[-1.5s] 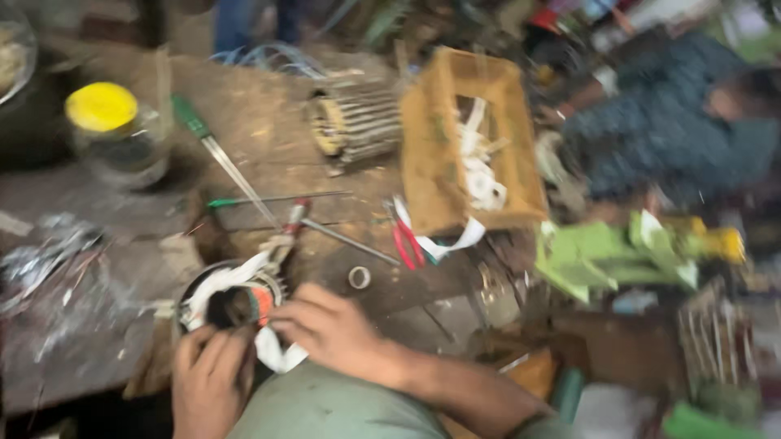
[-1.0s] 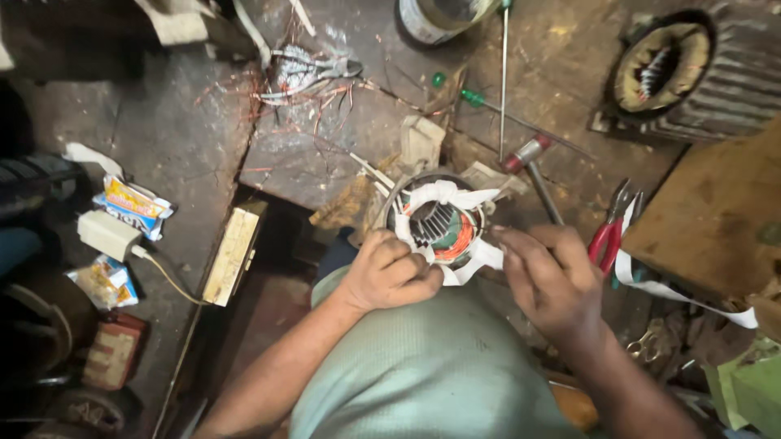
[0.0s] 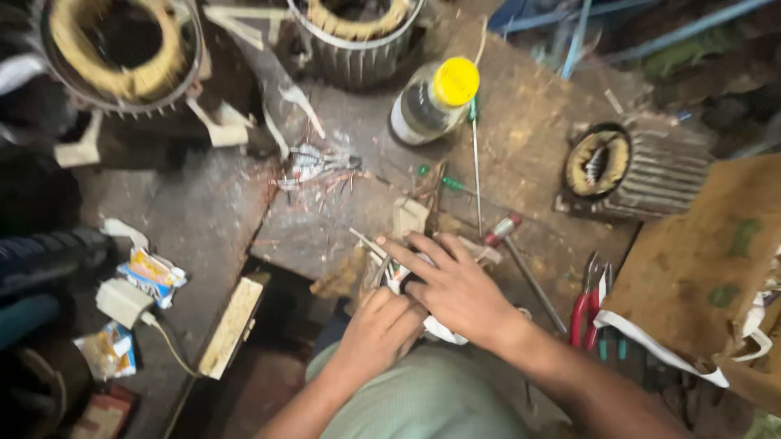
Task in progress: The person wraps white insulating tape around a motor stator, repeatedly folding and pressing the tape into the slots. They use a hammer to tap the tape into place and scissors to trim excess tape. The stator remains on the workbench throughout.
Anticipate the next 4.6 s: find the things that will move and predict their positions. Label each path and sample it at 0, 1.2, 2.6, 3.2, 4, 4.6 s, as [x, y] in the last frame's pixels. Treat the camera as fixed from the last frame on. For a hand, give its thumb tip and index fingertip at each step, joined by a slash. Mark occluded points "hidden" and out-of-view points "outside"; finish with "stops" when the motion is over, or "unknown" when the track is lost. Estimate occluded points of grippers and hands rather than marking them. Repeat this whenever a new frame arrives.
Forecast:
motor stator with white-taped copper windings: [400, 271] [425, 275] [423, 278] [425, 289] stops
strip of white insulating tape: [442, 330] [431, 274] [432, 316] [442, 335] [425, 287] [439, 308]
small red-headed hammer with metal handle: [520, 262] [520, 262] [520, 262] [520, 262] [479, 286] [472, 274]
left hand: [422, 329]/[426, 313] [415, 261]/[409, 244] [419, 266]/[403, 258] [397, 295]/[415, 296] [406, 272]/[415, 283] [426, 301]/[426, 307]
right hand: [422, 298]/[421, 286] [412, 313]/[430, 297] [428, 338]/[429, 340] [482, 384]/[479, 372] [513, 310]/[488, 297] [505, 291]/[483, 263]

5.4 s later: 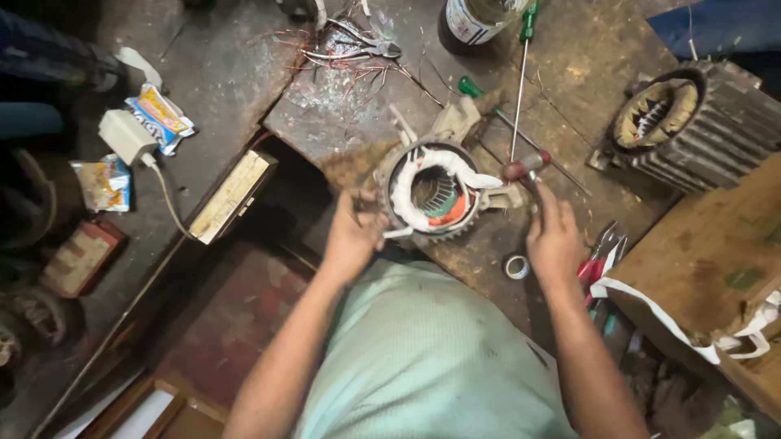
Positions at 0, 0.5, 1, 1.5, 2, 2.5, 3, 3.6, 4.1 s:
strip of white insulating tape: [397, 233] [379, 245] [378, 254] [392, 251] [384, 261] [486, 240] [409, 252] [390, 222] [389, 223]
small red-headed hammer with metal handle: [536, 182] [537, 208] stops
left hand: [388, 214]/[373, 195] [361, 289]/[365, 276] [363, 287]/[367, 267] [373, 297]/[376, 290] [344, 334]/[345, 324] [389, 321]/[435, 314] [399, 243]/[401, 232] [358, 241]/[382, 225] [363, 207]/[382, 194]
right hand: [533, 199]/[537, 170] [449, 253]/[449, 238] [390, 283]/[376, 254] [391, 286]/[385, 266] [385, 264]/[388, 247] [491, 228]/[477, 227] [407, 268]/[407, 256] [402, 238]/[385, 225] [379, 220]/[385, 210]

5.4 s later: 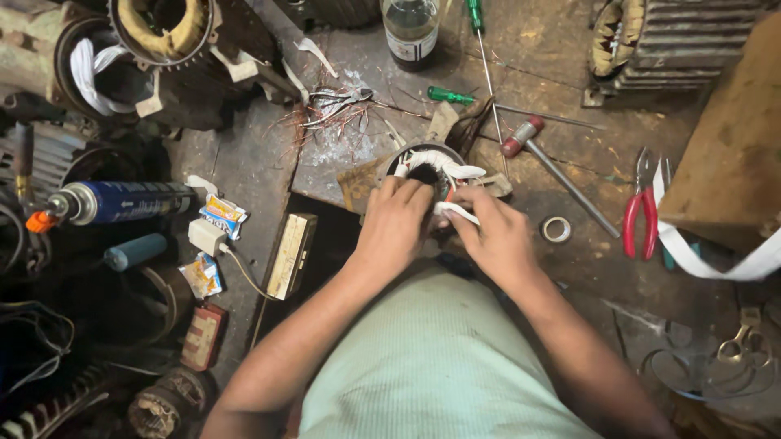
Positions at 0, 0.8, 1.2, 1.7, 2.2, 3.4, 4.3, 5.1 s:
strip of white insulating tape: [454, 211] [460, 208] [474, 230] [474, 237] [489, 239] [483, 249] [451, 196] [481, 234]
left hand: [442, 221]/[431, 196] [425, 214]/[432, 194] [457, 227]/[457, 206] [460, 241]/[468, 224] [466, 255]/[468, 237] [460, 255]/[459, 234] [437, 191]/[425, 182] [456, 205]/[443, 184]
right hand: [451, 210]/[459, 192] [493, 191]/[479, 172] [493, 217]/[468, 193] [494, 237]/[465, 201] [532, 233]/[529, 214] [457, 223]/[455, 220] [469, 212]/[476, 210] [495, 256]/[499, 232]

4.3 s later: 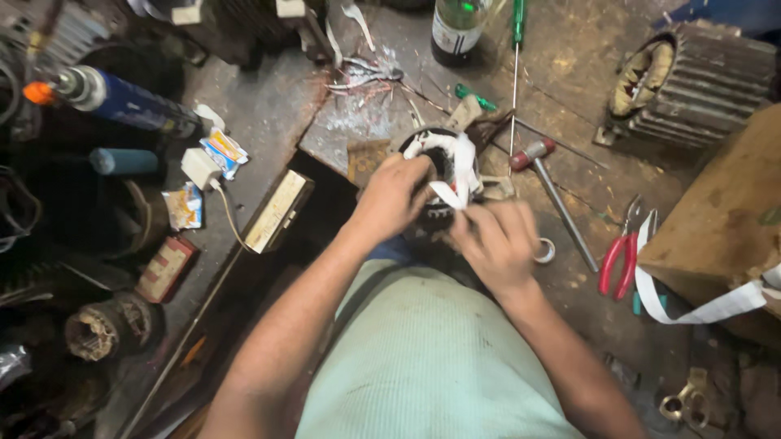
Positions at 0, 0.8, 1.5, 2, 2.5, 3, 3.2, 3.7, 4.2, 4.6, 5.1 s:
strip of white insulating tape: [450, 195] [468, 241] [446, 227] [443, 252] [442, 229] [456, 237] [457, 241] [447, 253] [405, 212] [396, 216] [461, 225]
small red-headed hammer with metal handle: [552, 193] [552, 193] [552, 193] [552, 193] [572, 173] [545, 254] [565, 140] [485, 202] [547, 161] [540, 181] [540, 181]
left hand: [438, 188]/[429, 176] [452, 205]/[446, 182] [437, 201]/[433, 188] [402, 198]/[418, 210] [417, 200]/[431, 215] [433, 218]/[451, 233] [436, 220]/[448, 240] [431, 235]/[437, 251] [397, 185]/[398, 204] [388, 251]/[387, 249] [434, 245]/[430, 236]
right hand: [464, 215]/[471, 213] [476, 264]/[485, 243] [443, 256]/[459, 260] [478, 266]/[471, 233] [576, 197]/[571, 157] [566, 247]/[540, 230] [580, 200]/[553, 168] [527, 229]/[510, 199] [553, 179]/[549, 149] [525, 200]/[522, 179] [460, 183]/[444, 197]

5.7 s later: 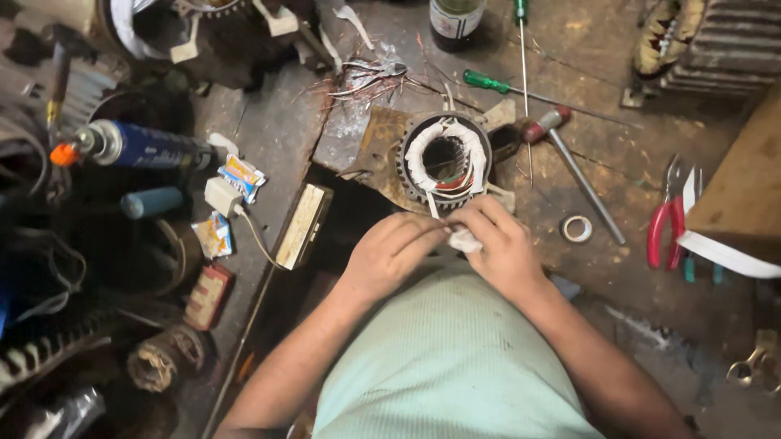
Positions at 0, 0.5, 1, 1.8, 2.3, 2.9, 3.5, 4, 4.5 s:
motor stator with white-taped copper windings: [444, 159] [444, 159] [444, 159] [450, 158] [453, 160] [452, 163] [453, 177] [448, 169] [451, 160]
strip of white insulating tape: [458, 237] [434, 243] [457, 240] [516, 243] [531, 247] [481, 231] [488, 251] [482, 242] [489, 234]
left hand: [429, 252]/[443, 229] [410, 220]/[425, 207] [419, 227]/[433, 211] [452, 203]/[466, 193] [461, 215]/[475, 202] [460, 232]/[469, 220] [469, 246]/[452, 260] [453, 251]/[460, 237] [457, 222]/[462, 202]
right hand: [463, 232]/[452, 217] [439, 234]/[442, 223] [449, 228]/[466, 231] [575, 277]/[578, 259] [626, 234]/[631, 214] [497, 224]/[501, 214] [516, 217]/[498, 196] [486, 218]/[467, 201] [501, 252]/[485, 235]

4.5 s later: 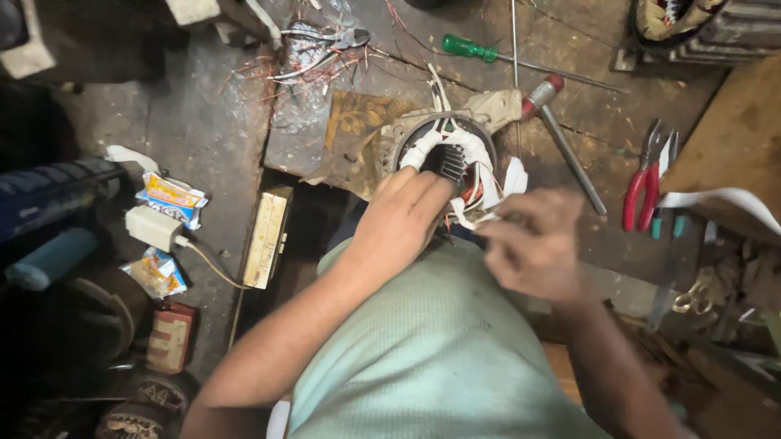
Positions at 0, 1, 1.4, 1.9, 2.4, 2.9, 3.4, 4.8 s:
motor stator with white-taped copper windings: [447, 165] [436, 151] [432, 149] [440, 164] stops
strip of white insulating tape: [476, 218] [459, 224] [448, 219] [438, 217] [444, 220] [431, 216] [450, 216] [460, 219]
left hand: [444, 212]/[449, 192] [451, 187]/[429, 172] [438, 170]/[417, 163] [413, 207]/[408, 196] [446, 225]/[438, 215] [430, 198]/[421, 186] [436, 229]/[449, 211] [435, 219]/[437, 200]
right hand: [488, 234]/[475, 223] [469, 240]/[465, 231] [455, 234]/[454, 236] [454, 241]/[442, 237] [453, 230]/[448, 226] [444, 236]/[436, 222] [455, 197]/[448, 187] [456, 206]/[462, 199]

